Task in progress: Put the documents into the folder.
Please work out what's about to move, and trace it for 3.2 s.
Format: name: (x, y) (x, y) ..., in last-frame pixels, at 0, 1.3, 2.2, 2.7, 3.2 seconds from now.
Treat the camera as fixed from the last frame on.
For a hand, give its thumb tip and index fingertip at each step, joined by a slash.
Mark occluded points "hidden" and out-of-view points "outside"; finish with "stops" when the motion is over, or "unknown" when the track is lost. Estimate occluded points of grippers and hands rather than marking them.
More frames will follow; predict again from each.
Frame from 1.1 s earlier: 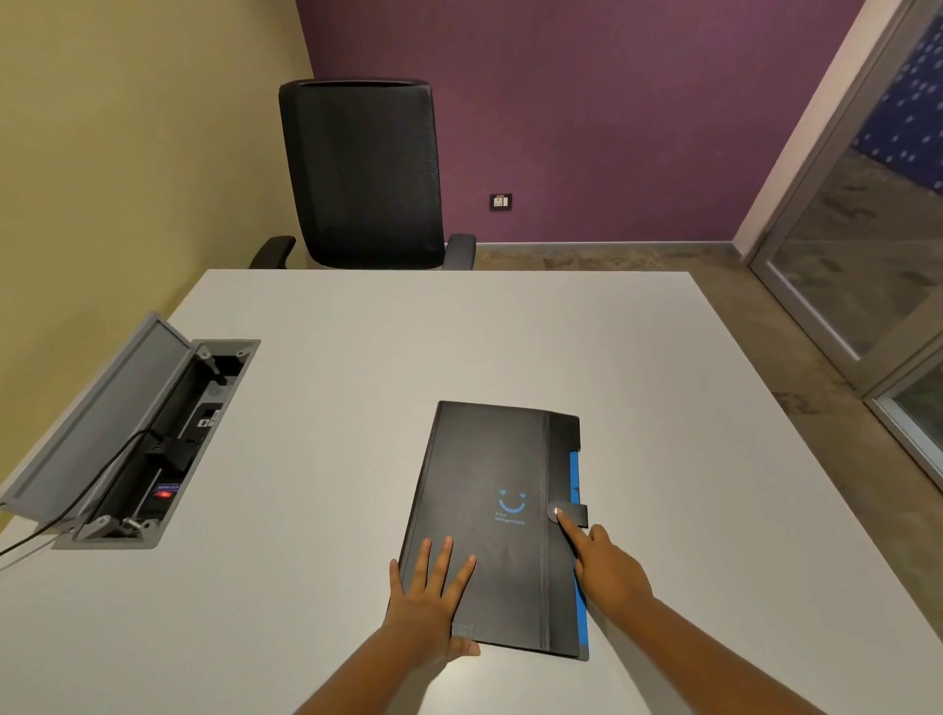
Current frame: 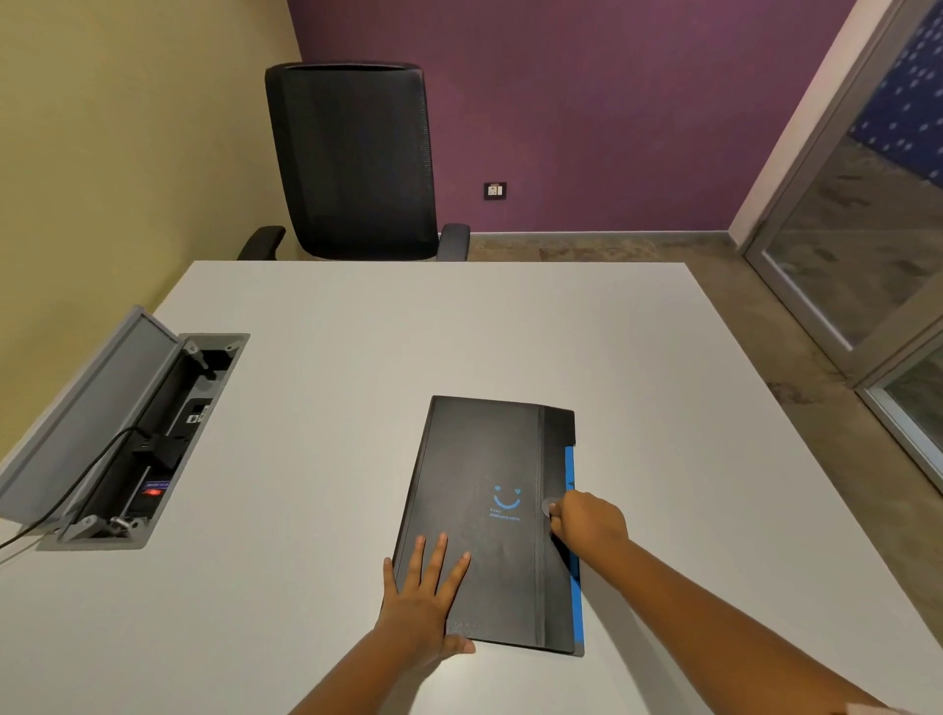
black folder with blue smiley logo: (489, 516) (489, 518) (467, 482) (449, 472) (305, 453)
left hand: (488, 656)/(451, 517) (482, 647)/(455, 562) (402, 545)/(343, 555) (422, 534)/(403, 511) (286, 525)/(281, 509)
right hand: (562, 514)/(565, 530) (583, 560)/(589, 577) (525, 519)/(521, 519) (519, 515)/(521, 513) (559, 569)/(548, 546)

